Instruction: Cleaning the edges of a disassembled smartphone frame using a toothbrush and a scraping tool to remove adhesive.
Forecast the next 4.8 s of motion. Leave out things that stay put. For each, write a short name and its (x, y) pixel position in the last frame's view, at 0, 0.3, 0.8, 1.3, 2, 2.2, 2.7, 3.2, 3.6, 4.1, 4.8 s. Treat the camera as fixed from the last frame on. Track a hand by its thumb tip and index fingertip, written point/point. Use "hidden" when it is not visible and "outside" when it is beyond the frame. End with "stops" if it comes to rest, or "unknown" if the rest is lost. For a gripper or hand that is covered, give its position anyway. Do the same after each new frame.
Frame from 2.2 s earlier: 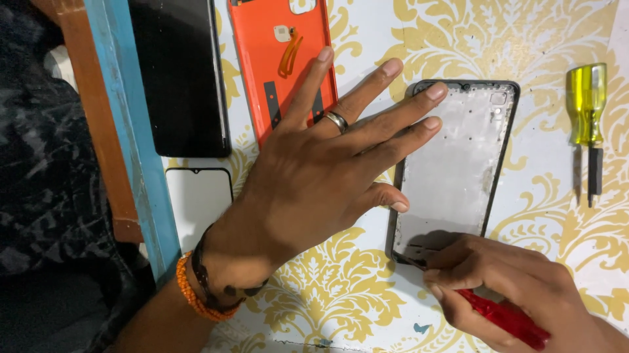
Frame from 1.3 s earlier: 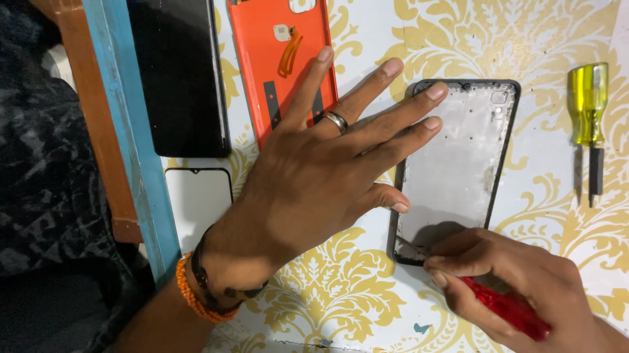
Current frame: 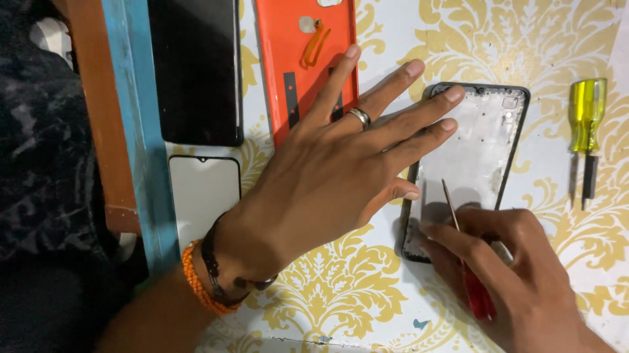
red-handled screwdriver: (466, 257) (448, 245) (471, 247) (522, 260) (459, 258) (450, 263) (497, 254) (531, 253) (563, 253) (526, 227) (520, 222)
left hand: (410, 187)/(446, 124) (410, 183)/(442, 124) (412, 185)/(441, 129) (414, 192)/(445, 126) (412, 192)/(446, 128) (412, 191)/(441, 127) (418, 191)/(445, 126) (418, 195)/(449, 127) (417, 194)/(446, 128) (424, 251)/(450, 133) (425, 235)/(460, 134)
right hand: (436, 261)/(432, 230) (428, 251)/(418, 218) (463, 228)/(454, 210) (493, 240)/(498, 241) (433, 270)/(422, 231) (428, 269)/(414, 234) (463, 228)/(475, 218) outside (496, 247)/(478, 220) (485, 222)/(507, 207) (482, 216)/(499, 201)

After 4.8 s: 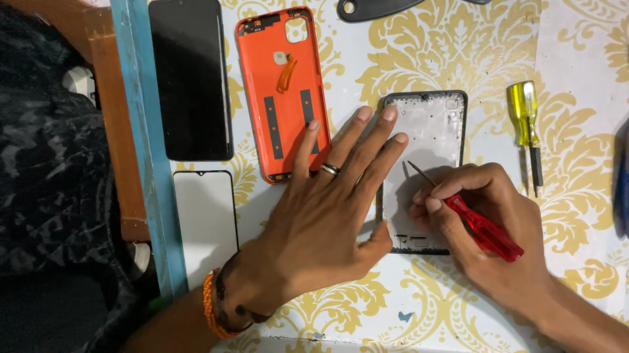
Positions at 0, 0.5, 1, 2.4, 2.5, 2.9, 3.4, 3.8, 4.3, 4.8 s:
red-handled screwdriver: (463, 211) (486, 198) (493, 191) (458, 233) (458, 235) (457, 243) (457, 247) (452, 233) (454, 238) (450, 240)
left hand: (384, 229)/(398, 137) (370, 211)/(393, 136) (367, 173)/(385, 134) (375, 173)/(374, 100) (374, 173)/(373, 101) (373, 172)/(371, 101) (373, 171)/(372, 100) stops
right hand: (432, 208)/(444, 194) (451, 193)/(435, 180) (459, 186)/(462, 174) (446, 248)/(427, 228) (443, 248)/(427, 228) (444, 253)/(434, 238) (447, 260)/(435, 240) (438, 246)/(430, 226) (440, 250)/(429, 228) (432, 245)/(433, 238)

